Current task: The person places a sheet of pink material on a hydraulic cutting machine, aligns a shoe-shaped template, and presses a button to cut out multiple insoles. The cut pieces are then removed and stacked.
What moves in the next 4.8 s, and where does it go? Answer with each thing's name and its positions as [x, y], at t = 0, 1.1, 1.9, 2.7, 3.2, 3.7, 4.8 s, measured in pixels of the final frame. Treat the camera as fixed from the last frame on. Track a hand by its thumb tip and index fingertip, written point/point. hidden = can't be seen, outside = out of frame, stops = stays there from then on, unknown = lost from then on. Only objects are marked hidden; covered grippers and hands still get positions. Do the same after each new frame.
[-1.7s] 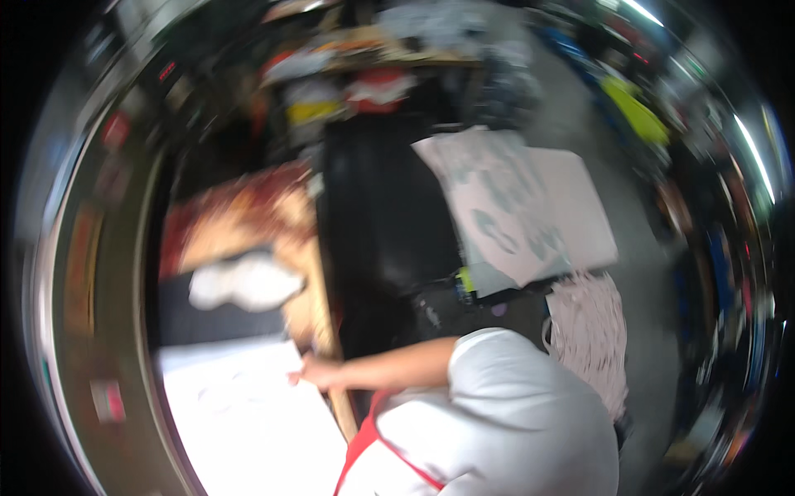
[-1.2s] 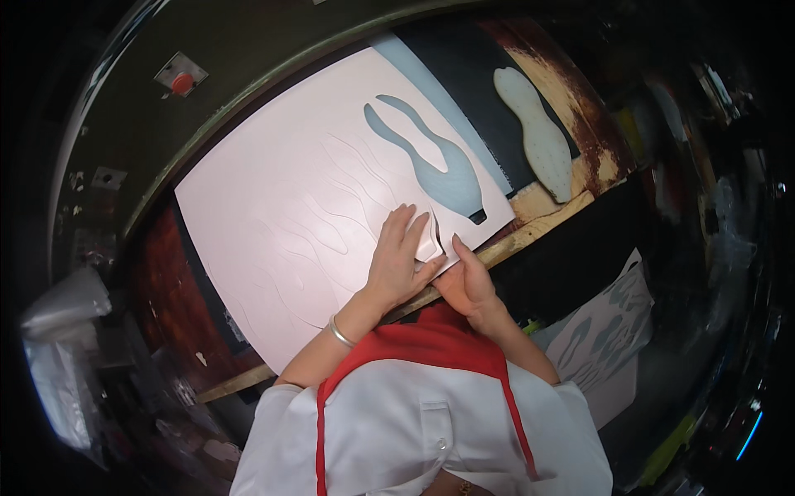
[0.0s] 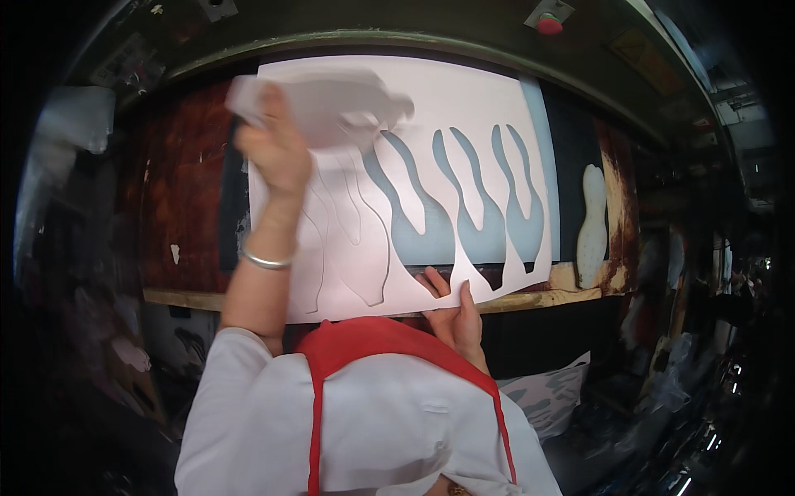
pink material sheet: [404, 186] [376, 185] [378, 173] [338, 282] [338, 282] [338, 282] [433, 163]
stack of pink cut pieces: [317, 109] [164, 162] [223, 189] [348, 193] [415, 229] [207, 147] [208, 156]
left hand: [272, 85]/[292, 116] [186, 182]/[180, 161] [207, 182]/[212, 168] [174, 155]/[387, 51] [428, 280]/[484, 161] [146, 93]/[167, 92] [249, 217]/[234, 204]
right hand: [466, 281]/[433, 267] [358, 318]/[366, 265] [357, 308]/[351, 290] [386, 282]/[356, 157] [514, 319]/[426, 131] [484, 178]/[474, 156] [540, 237]/[541, 237]

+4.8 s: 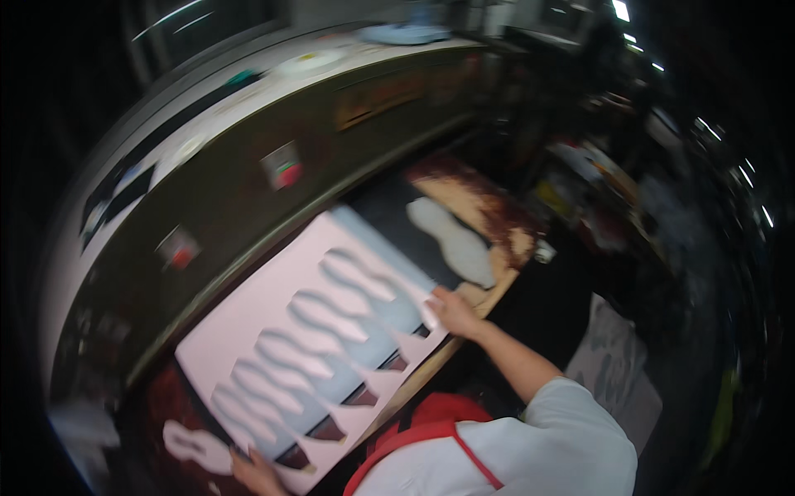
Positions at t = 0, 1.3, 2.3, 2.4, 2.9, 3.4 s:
pink material sheet: [304, 341] [292, 317] [266, 347] [278, 344] [328, 396] [351, 482]
shoe-shaped cutting template: [452, 242] [446, 219] [284, 325] stops
wooden sliding table with cutting board: [329, 335] [329, 335] [320, 350] [319, 352] [335, 381] [299, 386]
left hand: [245, 450]/[230, 448] [229, 388]/[215, 386] [243, 392]/[225, 382] [245, 407]/[232, 400] [278, 446]/[283, 455] [304, 478]/[304, 479]
right hand: [428, 303]/[431, 300] [433, 265]/[441, 230] [261, 334]/[260, 284] [305, 245]/[328, 211] [404, 275]/[447, 239] [485, 322]/[499, 303]

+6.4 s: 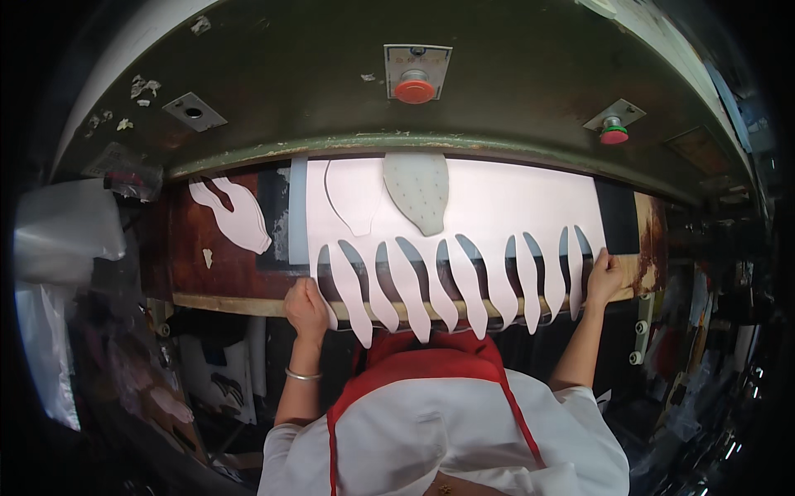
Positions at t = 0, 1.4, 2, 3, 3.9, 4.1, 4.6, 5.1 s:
pink material sheet: [453, 236] [445, 198] [412, 181] [429, 207] [441, 176] [431, 180] [454, 89] [418, 94]
shoe-shaped cutting template: [416, 186] [416, 186] hidden [451, 146] [464, 28] [464, 28] [464, 28] [430, 2]
wooden sliding table with cutting board: [416, 242] [412, 205] [324, 174] [405, 217] [427, 185] [418, 186] [446, 89] [411, 97]
left hand: [309, 281]/[313, 289] [317, 213]/[315, 224] [349, 164]/[349, 176] [313, 284]/[310, 291] [298, 181]/[294, 197] [266, 164]/[264, 180] [256, 142]/[264, 159] [276, 122]/[273, 131]
right hand: [599, 252]/[602, 258] [595, 106]/[643, 127] [429, 166]/[442, 126] [461, 225]/[485, 164] [543, 39]/[591, 42] [543, 61]/[581, 51] [576, 88]/[579, 93] [439, 52]/[456, 20]

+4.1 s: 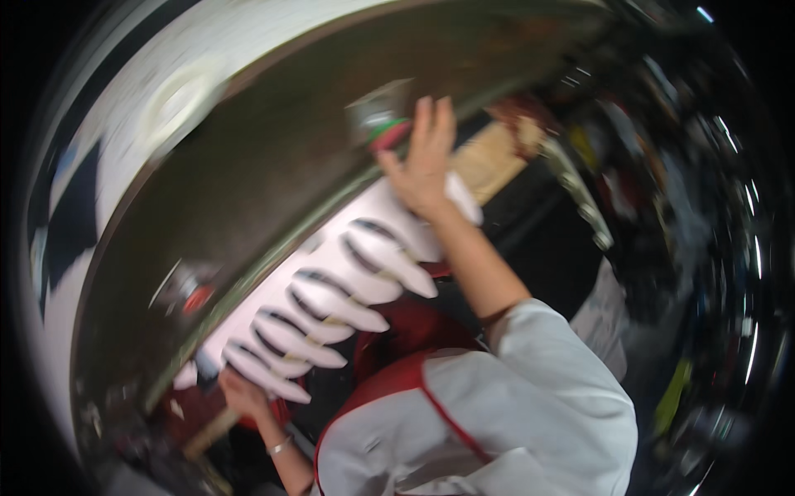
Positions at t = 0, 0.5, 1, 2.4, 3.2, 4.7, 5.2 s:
pink material sheet: [335, 279] [322, 243] [282, 222] [302, 244] [283, 200] [272, 219] [298, 199]
shoe-shaped cutting template: [312, 243] [312, 243] [243, 156] [356, 174] [306, 107] hidden [348, 97]
wooden sliding table with cutting board: [329, 291] [312, 252] [304, 244] [300, 231] [293, 226] [274, 226] [313, 148]
left hand: [231, 369]/[232, 369] [218, 373]/[228, 370] [218, 357]/[218, 355] [201, 347]/[200, 343] [190, 342]/[210, 347] [169, 320]/[179, 319] [167, 307]/[170, 304]
right hand: [397, 152]/[440, 114] [439, 152]/[442, 150] [286, 214]/[279, 150] [424, 134]/[473, 107] [324, 156]/[328, 88] [346, 52]/[435, 3] [399, 103]/[405, 110]

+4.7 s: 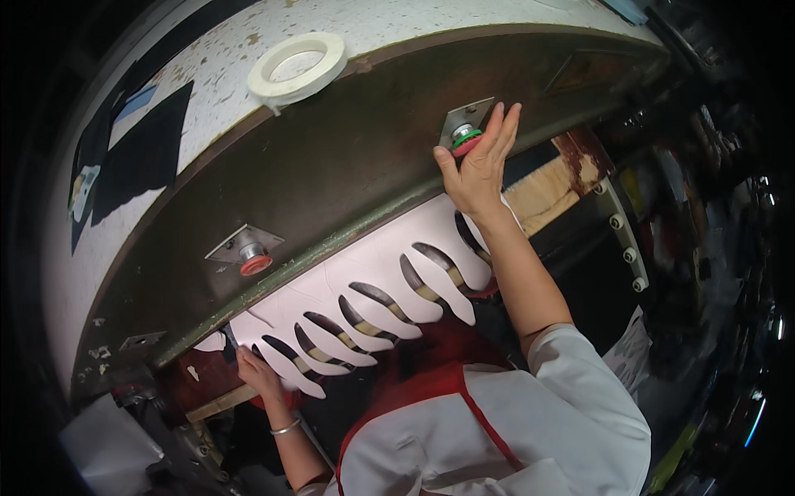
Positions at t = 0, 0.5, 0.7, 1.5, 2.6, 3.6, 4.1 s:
pink material sheet: [360, 291] [386, 277] [380, 276] [415, 319] [436, 346] [425, 374] [432, 372]
shoe-shaped cutting template: hidden [435, 189] [435, 189] [488, 265] [597, 267] stops
stack of pink cut pieces: hidden hidden hidden hidden [500, 365] [390, 372] [411, 422]
wooden sliding table with cutting board: [360, 304] [401, 236] [392, 228] [393, 315] stops
left hand: [242, 349]/[252, 352] [242, 340]/[246, 340] [255, 361]/[255, 356] [343, 388]/[333, 373] [507, 394]/[504, 348] [424, 406]/[424, 380] [426, 423]/[427, 407]
right hand: [429, 149]/[493, 103] [478, 196]/[484, 204] [499, 219]/[500, 221] [510, 322]/[528, 269] [534, 343]/[536, 365] [490, 375]/[499, 395] [485, 363]/[495, 392]

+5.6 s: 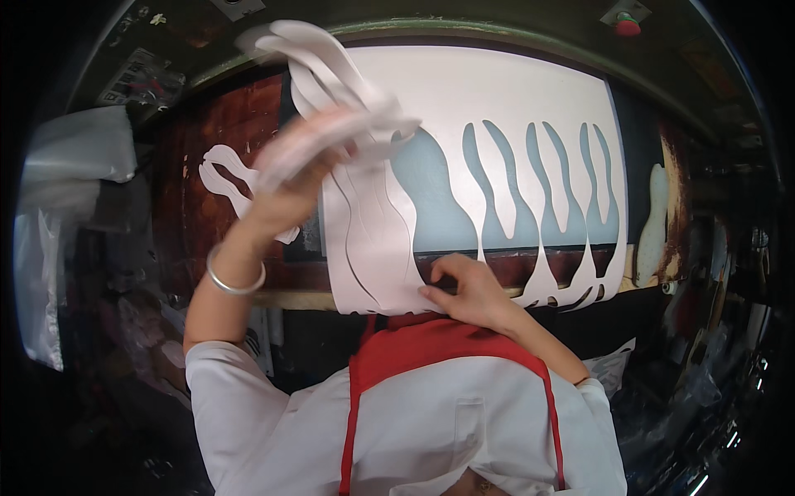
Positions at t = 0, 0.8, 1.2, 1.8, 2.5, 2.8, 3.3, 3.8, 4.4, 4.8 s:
pink material sheet: [478, 174] [457, 167] [455, 161] [433, 149] [487, 158] [478, 178] [525, 180] [438, 154] [475, 167] [482, 149]
shoe-shaped cutting template: [652, 226] [652, 226] [652, 226] [652, 226] [652, 226] [652, 226] [652, 226] [650, 209] [502, 124] [401, 127]
stack of pink cut pieces: [329, 118] [370, 219] [318, 164] [102, 163] [241, 183] stops
left hand: [328, 160]/[343, 137] [373, 283]/[398, 251] [281, 153]/[301, 137] [109, 166]/[107, 145] [324, 263]/[309, 241] [313, 235]/[310, 225] [350, 178]/[341, 169] [297, 153]/[289, 144] [346, 180]/[328, 160] [359, 178]/[340, 159]
right hand: [432, 288]/[447, 282] [430, 264]/[427, 272] [381, 270]/[374, 235] [411, 260]/[404, 232] [614, 243]/[625, 238] [601, 234]/[616, 230] [618, 296]/[615, 305] [614, 245]/[645, 228] [516, 223]/[544, 172] [437, 205]/[444, 141]

